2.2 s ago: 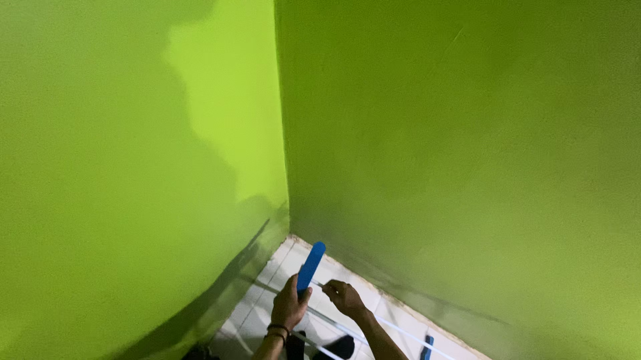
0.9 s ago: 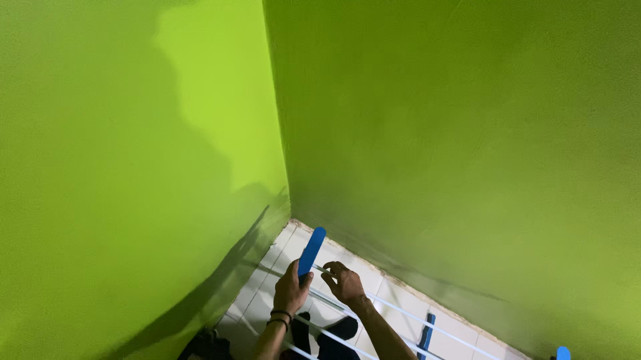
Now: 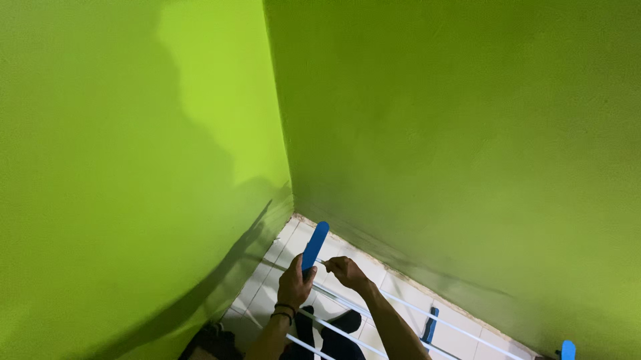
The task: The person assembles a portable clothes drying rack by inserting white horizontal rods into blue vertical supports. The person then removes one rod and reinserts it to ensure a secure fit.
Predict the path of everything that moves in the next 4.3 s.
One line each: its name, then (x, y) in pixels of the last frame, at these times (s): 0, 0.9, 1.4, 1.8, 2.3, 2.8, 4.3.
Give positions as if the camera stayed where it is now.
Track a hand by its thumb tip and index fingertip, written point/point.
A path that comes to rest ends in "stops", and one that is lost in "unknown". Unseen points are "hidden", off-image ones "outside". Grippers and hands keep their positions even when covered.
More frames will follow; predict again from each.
white rack rod: (431, 316) (414, 308) (415, 316) (414, 306) (422, 299) stops
left hand: (315, 267)/(302, 253) (309, 266)/(297, 250) (306, 267)/(303, 246) (334, 283)/(335, 263) (429, 354)/(432, 333) outside/(450, 347) outside
right hand: (327, 264)/(329, 271) (362, 286)/(365, 280) (402, 322)/(409, 311) (420, 332)/(429, 322) outside outside outside

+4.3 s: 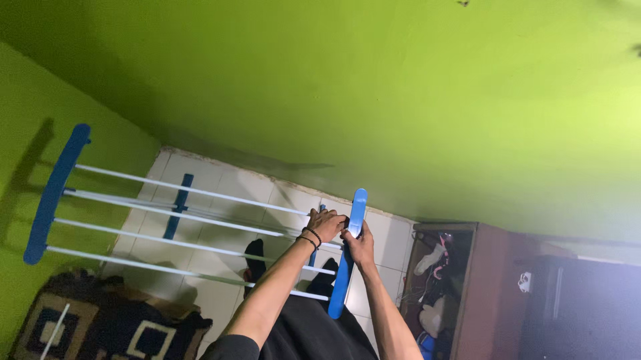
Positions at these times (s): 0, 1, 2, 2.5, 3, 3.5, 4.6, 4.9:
left hand: (341, 225)/(344, 222) (336, 229)/(337, 224) (337, 227)/(338, 224) (335, 229)/(336, 228) (335, 231)/(339, 220) (328, 253)/(329, 246) stops
right hand: (344, 232)/(349, 222) (336, 234)/(338, 225) stops

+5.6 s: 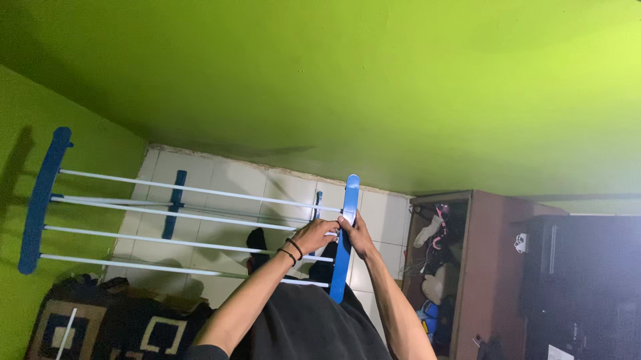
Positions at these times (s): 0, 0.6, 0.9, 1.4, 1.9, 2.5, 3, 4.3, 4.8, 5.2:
left hand: (336, 237)/(339, 228) (330, 237)/(324, 235) (333, 239)/(324, 239) (331, 239)/(324, 240) (332, 237)/(324, 234) (332, 234)/(327, 230) (334, 212)/(335, 208) (338, 212)/(339, 203) (330, 211)/(322, 211) (332, 210)/(324, 214)

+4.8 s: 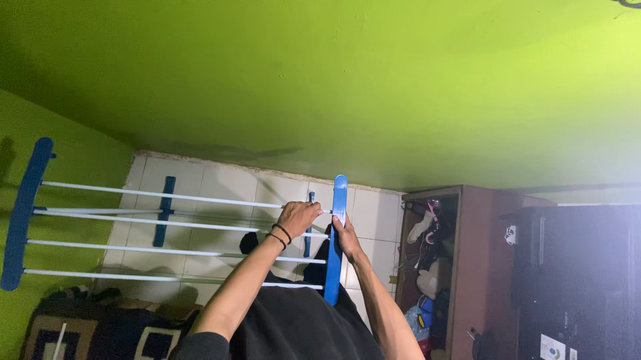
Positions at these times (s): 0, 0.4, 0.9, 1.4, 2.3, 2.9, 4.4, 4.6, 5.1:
right hand: (334, 218)/(331, 217) (335, 217)/(331, 218) (334, 217)/(330, 218) (334, 216)/(329, 218) (333, 216)/(328, 217) (332, 217)/(328, 217) (332, 218)/(328, 218) (332, 217)/(328, 217) (328, 216)/(337, 203)

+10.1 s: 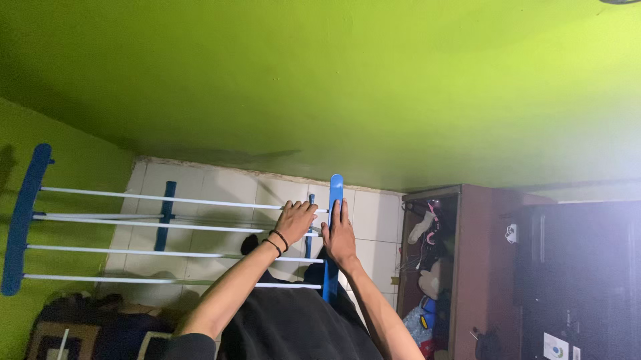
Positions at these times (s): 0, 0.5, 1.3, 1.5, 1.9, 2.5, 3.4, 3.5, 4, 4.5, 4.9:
white rack rod: (184, 200) (183, 199) (184, 201) (182, 200) (181, 199) (186, 203) (161, 195) stops
left hand: (315, 217)/(314, 209) (319, 210)/(312, 215) (318, 213)/(311, 210) (317, 212)/(308, 215) (320, 212)/(309, 216) (290, 220)/(289, 204) (242, 237)/(231, 215) (239, 238)/(229, 215) (230, 255)/(205, 238) (231, 276)/(202, 272) (241, 272)/(211, 271)
right hand: (324, 224)/(340, 200) (324, 225)/(339, 200) (323, 225)/(339, 200) (323, 225)/(339, 200) (323, 225)/(339, 200) (322, 225)/(342, 201) (279, 235)/(287, 214) (276, 237)/(287, 216) (270, 236)/(279, 211) (260, 235)/(257, 206) (254, 241)/(238, 217)

